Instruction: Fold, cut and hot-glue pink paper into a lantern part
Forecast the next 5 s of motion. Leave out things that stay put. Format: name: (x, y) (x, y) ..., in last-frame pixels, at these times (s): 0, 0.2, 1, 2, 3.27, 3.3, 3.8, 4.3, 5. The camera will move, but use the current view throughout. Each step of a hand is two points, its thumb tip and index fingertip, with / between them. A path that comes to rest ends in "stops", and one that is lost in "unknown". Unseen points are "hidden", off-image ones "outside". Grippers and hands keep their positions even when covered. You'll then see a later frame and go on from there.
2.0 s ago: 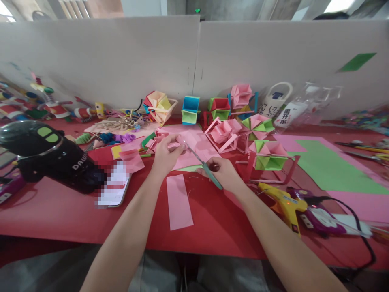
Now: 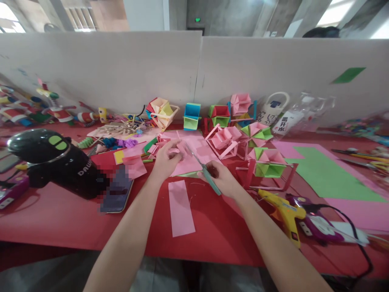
scissors with gray-green handles: (204, 168) (203, 169) (201, 169) (205, 168) (206, 180) stops
small folded pink paper piece: (182, 150) (181, 150) (182, 152) (181, 151) (200, 173) (200, 173) (191, 158) (205, 160) (208, 161)
left hand: (183, 154)/(182, 141) (182, 155)/(183, 139) (187, 156)/(185, 136) (179, 157)/(186, 136) (191, 172)/(203, 166) (192, 172)/(203, 166) (184, 159)/(189, 152) (200, 165)/(205, 155) (204, 169)/(210, 157)
right hand: (197, 177)/(205, 173) (198, 177)/(205, 174) (197, 175)/(204, 174) (200, 173)/(207, 174) (208, 162)/(210, 170) (208, 163)/(211, 171) (218, 157)/(215, 155) (205, 166)/(206, 163) (209, 164)/(206, 161)

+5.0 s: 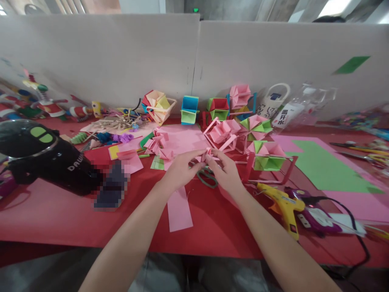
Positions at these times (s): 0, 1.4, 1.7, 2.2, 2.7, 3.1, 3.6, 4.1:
small folded pink paper piece: (206, 155) (204, 158) (208, 158) (213, 159) stops
left hand: (203, 163)/(208, 150) (195, 165)/(195, 166) (199, 169)/(202, 163) (210, 170)/(211, 158) (210, 173)/(211, 151) (210, 174)/(212, 155) (214, 164)/(217, 157) (211, 156)/(210, 158)
right hand: (207, 158)/(204, 154) (206, 162)/(203, 159) (207, 163)/(204, 161) (215, 162)/(208, 154) (216, 166)/(208, 150) (210, 165)/(206, 152) (209, 162)/(208, 152) (207, 162)/(206, 155)

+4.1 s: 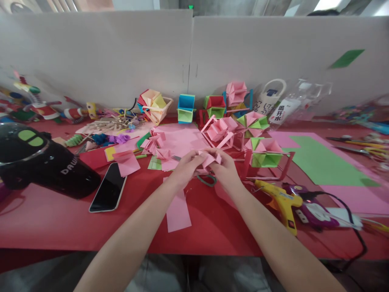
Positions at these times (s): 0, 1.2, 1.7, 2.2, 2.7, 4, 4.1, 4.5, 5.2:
small folded pink paper piece: (208, 159) (207, 160) (207, 161) (204, 159) (205, 161) (199, 162) (198, 160) (199, 158) (201, 157)
left hand: (208, 154)/(207, 157) (208, 154)/(206, 152) (206, 155)/(203, 151) (203, 151)/(199, 153) (207, 156)/(204, 156) (200, 157)/(197, 154) (200, 157)/(196, 154) (195, 161)/(192, 156) (197, 157)/(199, 152)
right hand: (204, 160)/(203, 153) (208, 160)/(205, 158) (206, 161)/(204, 157) (211, 155)/(208, 151) (212, 155)/(205, 153) (196, 169)/(203, 166) (197, 167)/(202, 169) (198, 164)/(199, 165) (207, 154)/(206, 155)

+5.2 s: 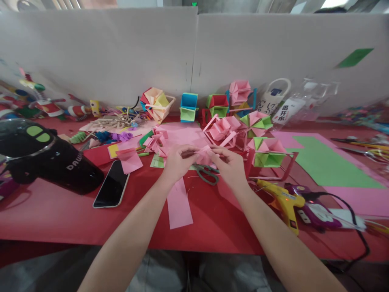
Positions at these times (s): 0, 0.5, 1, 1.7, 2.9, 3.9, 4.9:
left hand: (199, 156)/(202, 151) (199, 154)/(202, 152) (201, 154)/(203, 153) (199, 153)/(197, 154) (199, 152)/(192, 148) (200, 152)/(196, 154) (197, 152)/(199, 147)
right hand: (210, 152)/(208, 153) (209, 153)/(209, 154) (207, 155)/(207, 156) (203, 162)/(202, 162) (203, 160)/(204, 160) (201, 162)/(200, 155) (207, 156)/(208, 152)

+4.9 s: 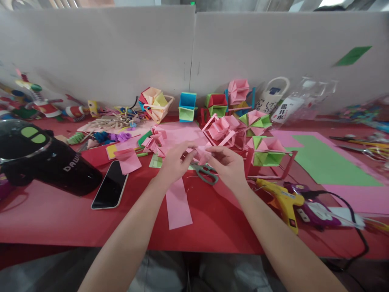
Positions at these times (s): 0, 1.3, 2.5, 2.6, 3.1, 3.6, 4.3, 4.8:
small folded pink paper piece: (201, 155) (200, 160) (197, 161) (197, 162) (201, 160) (200, 159) (201, 163) (198, 151)
left hand: (197, 152)/(199, 147) (193, 158)/(198, 158) (194, 159)/(194, 159) (194, 158)/(194, 159) (199, 158)/(201, 158) (196, 153)/(203, 151) (200, 158)/(201, 155) (190, 149)/(189, 148)
right hand: (206, 155)/(207, 151) (204, 158)/(203, 157) (201, 160)/(201, 161) (201, 160)/(201, 160) (203, 157)/(206, 152) (204, 156)/(202, 153) (204, 157)/(199, 154) (210, 151)/(209, 148)

